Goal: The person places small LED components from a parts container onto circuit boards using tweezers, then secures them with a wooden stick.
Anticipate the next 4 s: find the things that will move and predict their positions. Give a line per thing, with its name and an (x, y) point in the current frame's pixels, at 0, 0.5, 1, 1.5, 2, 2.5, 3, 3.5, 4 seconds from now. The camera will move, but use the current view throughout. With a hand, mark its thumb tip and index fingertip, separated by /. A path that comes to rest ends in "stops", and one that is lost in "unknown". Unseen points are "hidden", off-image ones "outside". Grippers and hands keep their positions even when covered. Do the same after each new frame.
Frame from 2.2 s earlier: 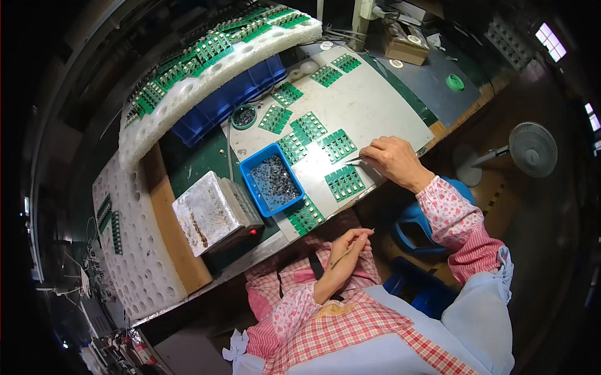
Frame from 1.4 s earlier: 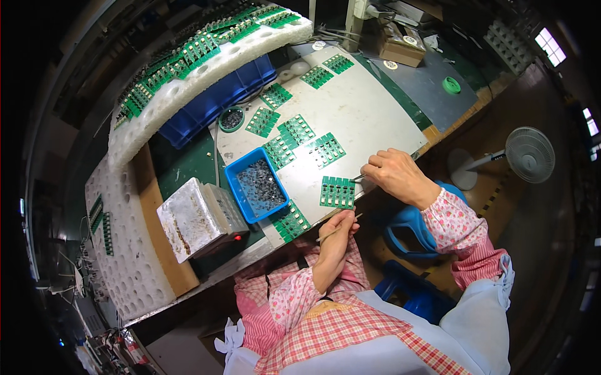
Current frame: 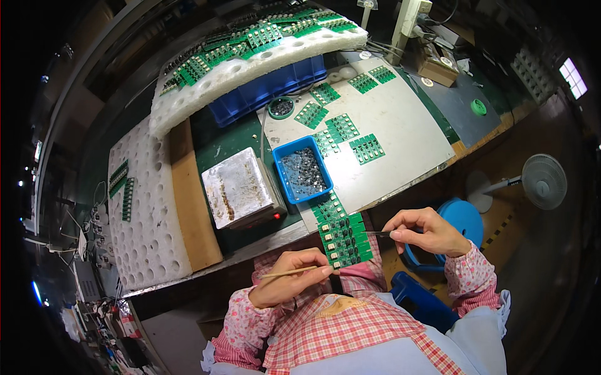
green circuit board panel: (346, 241) (331, 243) (273, 198) (248, 190) (246, 189) stops
black metal tweezers: (381, 233) (371, 239) (320, 192) (295, 181) (296, 180) (312, 172) (353, 184) (358, 177) (361, 174)
thin wooden stick: (293, 272) (281, 274) (282, 283) (281, 269) (284, 273) (218, 285) (162, 206) (163, 190) (184, 188)
left hand: (329, 272)/(330, 273) (316, 273)/(321, 273) (296, 282)/(300, 269) (292, 276)/(300, 269) (292, 282)/(303, 279) (224, 288)/(253, 284) (168, 201)/(169, 182) (174, 191)/(170, 169) (200, 183)/(199, 170)
right hand: (392, 236)/(384, 234) (381, 241)/(374, 239) (331, 193)/(327, 195) (300, 181)/(301, 185) (303, 179)/(302, 184) (326, 174)/(323, 176) (361, 187)/(352, 188) (365, 178)/(356, 180) (368, 176)/(359, 176)

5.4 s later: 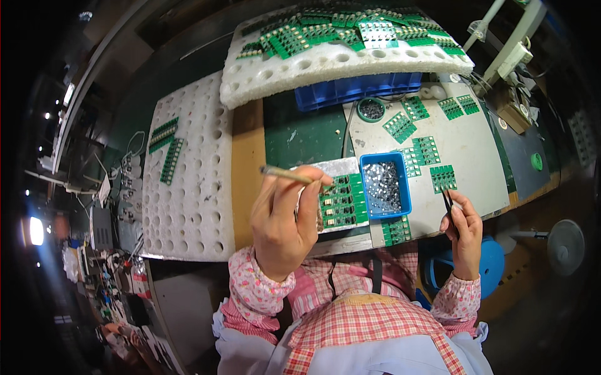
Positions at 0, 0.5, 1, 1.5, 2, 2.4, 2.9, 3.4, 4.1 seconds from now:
black metal tweezers: (450, 210) (463, 204) (461, 199) (448, 189) (410, 184) (401, 186) (394, 186) stops
thin wooden stick: (293, 175) (312, 175) (307, 175) (307, 182) (310, 186) (310, 189) (311, 191) (311, 191) (304, 190)
left hand: (307, 183)/(313, 174) (317, 186)/(322, 178) (313, 183)/(319, 177) (322, 189)/(322, 186) (324, 192)/(325, 185) (325, 192)/(325, 184) (316, 189)/(324, 183) (318, 190)/(326, 184) (325, 193)/(327, 185)
right hand: (453, 206)/(445, 195) (471, 206)/(463, 183) (470, 199)/(456, 185) (439, 191)/(432, 179) (389, 188)/(392, 173) (381, 186)/(385, 177) (377, 187)/(378, 179) stops

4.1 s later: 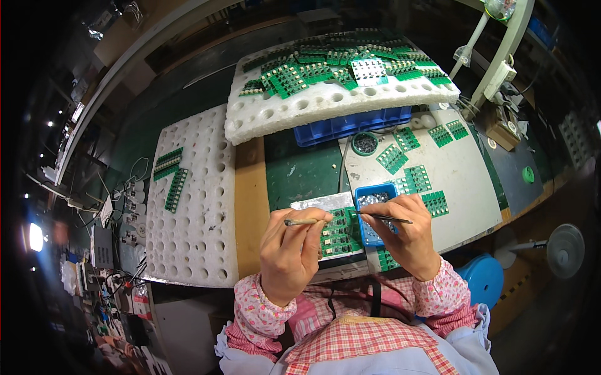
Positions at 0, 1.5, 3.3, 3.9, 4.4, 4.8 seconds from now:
black metal tweezers: (383, 217) (382, 217) (393, 220) (376, 212) stops
thin wooden stick: (303, 221) (305, 217) (316, 225) (317, 216) (322, 218) (324, 218)
right hand: (367, 219)/(369, 213) (365, 218)/(368, 212) (375, 221)/(374, 213) (360, 218)/(359, 205) (355, 221)/(351, 208) (355, 220)/(352, 209)

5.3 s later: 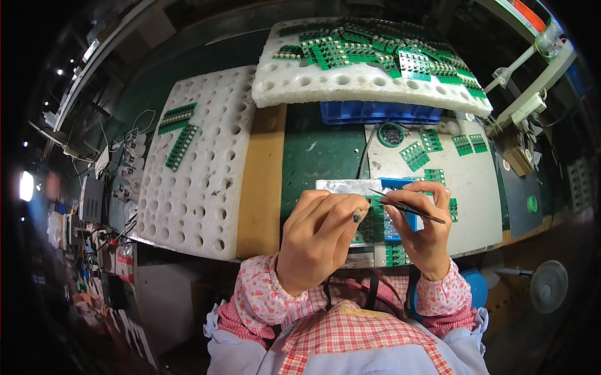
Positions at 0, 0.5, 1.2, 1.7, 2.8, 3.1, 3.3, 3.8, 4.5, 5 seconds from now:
black metal tweezers: (408, 207) (412, 210) (390, 209) (392, 208) (409, 213) (438, 230) (443, 235) (446, 235) (403, 229) (392, 228)
thin wooden stick: (360, 214) (291, 249) (266, 250) (265, 251) (270, 256) (297, 251) (308, 247) (319, 243) (323, 251) (324, 253)
left hand: (353, 210)/(361, 205) (313, 230)/(320, 217) (282, 236)/(286, 224) (281, 235)/(285, 223) (289, 241)/(291, 228) (321, 236)/(320, 225) (332, 233)/(335, 223) (337, 232)/(343, 222) (339, 238)/(341, 230) (337, 241)/(341, 234)
right hand: (386, 211)/(389, 199) (390, 212)/(394, 199) (374, 209)/(373, 197) (375, 209)/(373, 197) (388, 213)/(389, 201) (410, 226)/(416, 215) (418, 234)/(427, 223) (424, 236)/(434, 226) (384, 228)/(391, 213) (373, 228)/(380, 214)

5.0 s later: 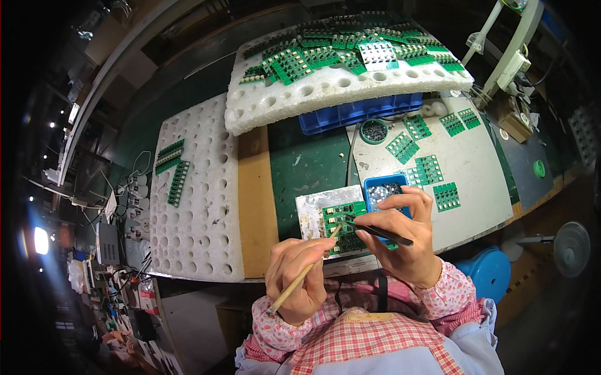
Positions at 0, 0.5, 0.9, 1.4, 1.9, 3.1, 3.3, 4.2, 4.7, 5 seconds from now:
black metal tweezers: (378, 232) (379, 231) (375, 232) (377, 230) (379, 230) hidden hidden (437, 237) (377, 286) (414, 271)
thin wooden stick: (305, 270) (310, 279) (330, 286) (334, 289) (332, 288) (323, 287) (323, 287) (316, 279) (313, 273) (314, 273)
left hand: (317, 257)/(318, 250) (319, 263)/(320, 256) (341, 269)/(334, 263) (344, 270)/(335, 264) (339, 267)/(335, 264) (333, 268)/(328, 264) (334, 268)/(329, 264) (325, 265)/(326, 257) (327, 257)/(325, 252) (328, 256)/(326, 251)

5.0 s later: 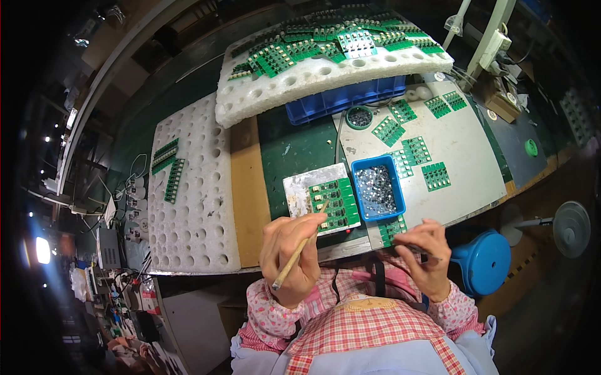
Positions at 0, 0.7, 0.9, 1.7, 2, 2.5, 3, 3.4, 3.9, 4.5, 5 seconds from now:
black metal tweezers: (406, 248) (384, 208) (389, 208) (415, 206) (394, 218) (386, 218) (386, 218) (396, 218) (390, 226) (394, 226) (405, 227)
thin wooden stick: (301, 247) (305, 248) (303, 246) (276, 271) (283, 269) (284, 268) (284, 270) (283, 273) (289, 271) (289, 276) (296, 271)
left hand: (315, 230)/(311, 224) (315, 234)/(313, 224) (314, 233)/(314, 224) (287, 263)/(285, 251) (294, 260)/(291, 251) (296, 258)/(293, 249) (296, 261)/(294, 249) (297, 262)/(293, 252) (301, 262)/(298, 250) (301, 262)/(300, 253) (306, 258)/(307, 249)
right hand: (394, 252)/(395, 240) (370, 211)/(368, 199) (374, 210)/(372, 199) (395, 211)/(397, 196) (376, 222)/(376, 208) (372, 221)/(372, 212) (372, 221)/(371, 212) (378, 220)/(378, 209) (376, 228)/(375, 220) (378, 229)/(377, 219) (386, 228)/(385, 218)

